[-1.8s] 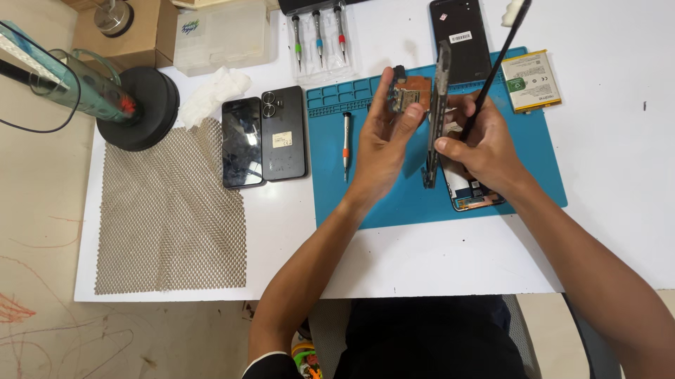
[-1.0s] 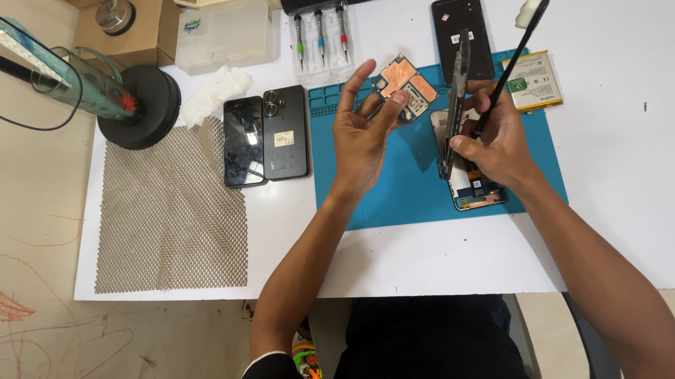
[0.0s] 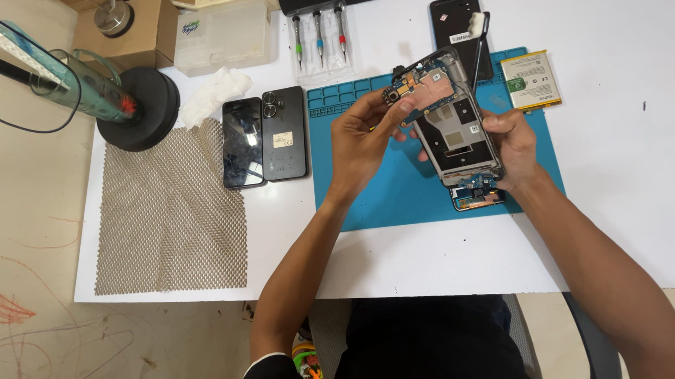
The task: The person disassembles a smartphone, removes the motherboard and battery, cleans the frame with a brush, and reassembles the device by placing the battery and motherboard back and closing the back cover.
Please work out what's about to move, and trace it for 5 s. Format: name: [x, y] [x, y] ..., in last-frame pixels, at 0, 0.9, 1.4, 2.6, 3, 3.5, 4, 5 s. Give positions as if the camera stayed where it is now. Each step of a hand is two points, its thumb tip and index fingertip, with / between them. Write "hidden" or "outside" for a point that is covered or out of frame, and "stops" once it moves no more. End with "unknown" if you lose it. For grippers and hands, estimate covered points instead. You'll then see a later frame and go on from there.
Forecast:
copper-shielded phone motherboard: [422, 91] [428, 90] [424, 93] [440, 112] [433, 110] [436, 110] [439, 112] [432, 113]
phone mid-frame: [450, 121] [447, 124] [438, 133] [436, 153] [420, 147] [424, 149] stops
black toothbrush: [478, 65] [472, 72] [498, 63] [515, 67] [487, 100] [476, 116] [492, 114] [512, 64]
left hand: [405, 106]/[405, 92] [409, 111]/[392, 103] [402, 107]/[406, 98] [419, 125]/[430, 117] [410, 117]/[421, 102] [410, 117]/[423, 97] [412, 119]/[425, 98] [413, 120]/[424, 112]
right hand: [482, 121]/[431, 105] [488, 125]/[427, 110] [484, 118]/[478, 124] [452, 111]/[488, 116] [441, 132]/[478, 125] [443, 134]/[480, 130] [443, 137]/[467, 109] [452, 115]/[486, 114]

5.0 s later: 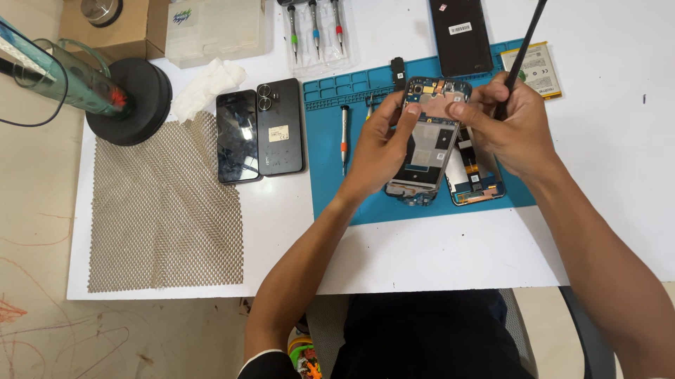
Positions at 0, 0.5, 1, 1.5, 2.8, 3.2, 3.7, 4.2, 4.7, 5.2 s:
phone mid-frame: [427, 141] [429, 121] [401, 118] [408, 116] [381, 102] [384, 103] [368, 100] [364, 97] [371, 86] [380, 92]
black toothbrush: [522, 51] [535, 50] [476, 85] [455, 103] hidden [417, 133] [437, 153] [430, 153] [441, 142] [452, 141]
left hand: [416, 109]/[427, 100] [456, 139]/[443, 93] [410, 104]/[412, 69] [387, 104]/[415, 73] [351, 87]/[388, 68] [353, 86]/[399, 69] [335, 86]/[379, 65] [334, 85]/[377, 62] [334, 79]/[380, 54] [342, 79]/[392, 54]
right hand: [457, 103]/[491, 103] [464, 97]/[503, 107] [494, 89]/[477, 118] [455, 108]/[459, 111] [412, 151]/[423, 143] [416, 140]/[428, 140] [435, 156]/[445, 155] [434, 158]/[442, 155] [443, 149]/[452, 146] [449, 149]/[465, 145]

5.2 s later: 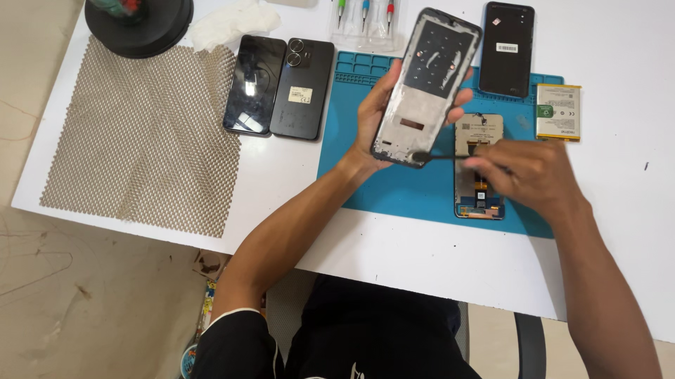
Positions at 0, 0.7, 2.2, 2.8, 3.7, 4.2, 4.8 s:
phone mid-frame: [426, 88] [420, 87] [433, 91] [424, 80] [428, 82] [422, 83] [447, 73]
black toothbrush: [471, 158] [469, 160] [465, 160] [480, 140] [493, 129] [500, 123] [571, 129]
left hand: [393, 64]/[451, 54] [385, 64]/[444, 50] [402, 70]/[450, 57] [394, 63]/[438, 48] [396, 64]/[449, 54] [389, 58]/[442, 53] [419, 26]/[489, 41]
right hand: [468, 165]/[482, 165] [472, 168]/[479, 171] [466, 167]/[478, 169] [477, 146]/[493, 153] [491, 137]/[498, 138] [495, 152]/[475, 142] [551, 132]/[547, 116]

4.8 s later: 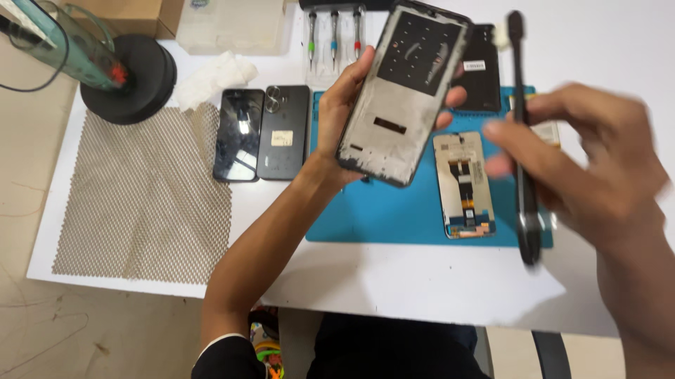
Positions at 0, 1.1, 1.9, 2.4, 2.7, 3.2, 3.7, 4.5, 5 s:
phone mid-frame: [404, 94] [466, 107] [456, 120] [460, 117] [445, 124] [440, 127] [418, 107] [420, 72] [420, 71]
black toothbrush: [522, 139] [599, 174] [591, 183] [603, 208] [547, 220] [525, 228] [471, 213] [477, 206] [485, 169]
left hand: [370, 54]/[439, 60] [430, 17]/[522, 39] [428, 40]/[510, 55] [426, 24]/[523, 40] [420, 31]/[509, 36] [418, 36]/[516, 34] [398, 18]/[493, 30] [389, 8]/[462, 28] [392, 15]/[462, 14]
right hand: [507, 142]/[494, 130] [553, 248]/[575, 206] [550, 265]/[575, 219] [613, 248]/[625, 214] [588, 247]/[567, 237] [563, 237]/[557, 231] [495, 264]/[510, 228] [488, 231]/[478, 208] [481, 183]/[491, 176]

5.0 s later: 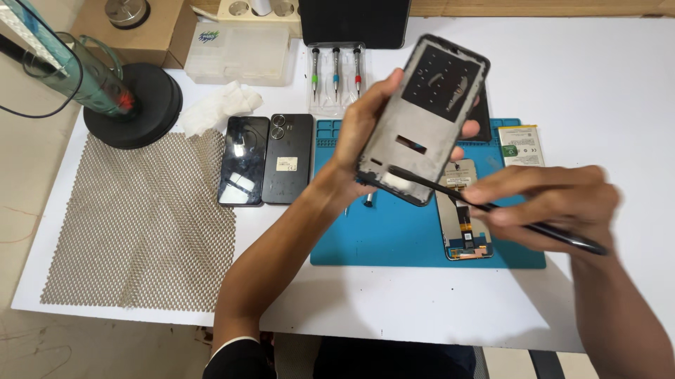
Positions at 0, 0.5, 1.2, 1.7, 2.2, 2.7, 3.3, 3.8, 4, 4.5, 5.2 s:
copper-shielded phone motherboard: hidden hidden hidden hidden hidden hidden hidden [444, 146] [445, 153] [433, 170] [411, 157]
phone mid-frame: [423, 120] [415, 126] [391, 151] [386, 150] [390, 155] [394, 155] [399, 160] [429, 166] [428, 175] [416, 197] [406, 192]
black toothbrush: [485, 208] [479, 188] [463, 158] [448, 157] [451, 151] [459, 144] [463, 138] [486, 140] [501, 143] [484, 158] [535, 126]
left hand: [398, 74]/[458, 74] [394, 86]/[438, 78] [367, 127]/[400, 112] [359, 123]/[392, 111] [368, 130]/[396, 116] [368, 130]/[397, 117] [377, 137]/[405, 130] [437, 193]/[436, 160] [441, 199]/[441, 169] [433, 181]/[418, 173] [410, 167]/[401, 163]
right hand: [483, 221]/[492, 215] [478, 198]/[490, 194] [470, 176]/[470, 162] [461, 183]/[457, 158] [449, 192]/[437, 161] [473, 170]/[463, 139] [474, 157]/[468, 129] [485, 159]/[462, 164] [461, 165]/[456, 159] [442, 178]/[441, 173] [538, 142]/[536, 140]

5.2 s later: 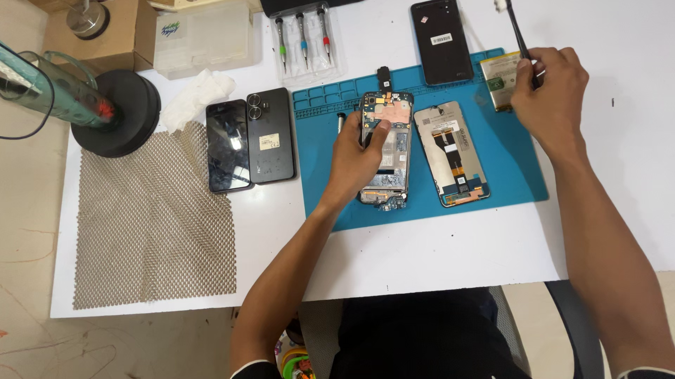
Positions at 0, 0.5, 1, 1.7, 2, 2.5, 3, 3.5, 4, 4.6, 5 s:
copper-shielded phone motherboard: [388, 111] [370, 102] [385, 116] [398, 111] [396, 114] [429, 135] hidden hidden hidden hidden hidden
phone mid-frame: [385, 148] [370, 139] [382, 152] [393, 137] [381, 129] [402, 130] [391, 131] stops
phone display panel with flex cable: [451, 154] [451, 154] [454, 153] [459, 133] [465, 129] [479, 92] [452, 80] [435, 62] [429, 52] stops
silver screwdriver with orange band: [341, 124] [332, 134] [327, 141] [328, 129] stops
left hand: [388, 121]/[380, 119] [369, 112]/[363, 110] [382, 131]/[361, 104] [421, 160]/[370, 102] [398, 161]/[368, 96] [412, 168]/[416, 95] [447, 131]/[444, 100] [430, 112]/[428, 78] [425, 103]/[419, 71] [420, 105]/[418, 73] [419, 108]/[412, 73]
right hand: [528, 65]/[526, 63] [525, 77]/[530, 72] [453, 113]/[453, 104] [425, 148]/[465, 82] [436, 151]/[468, 75] [456, 114]/[479, 54] [441, 98]/[469, 58] [466, 87]/[479, 55] [453, 97]/[451, 69] [450, 99]/[450, 69] [453, 105]/[451, 75]

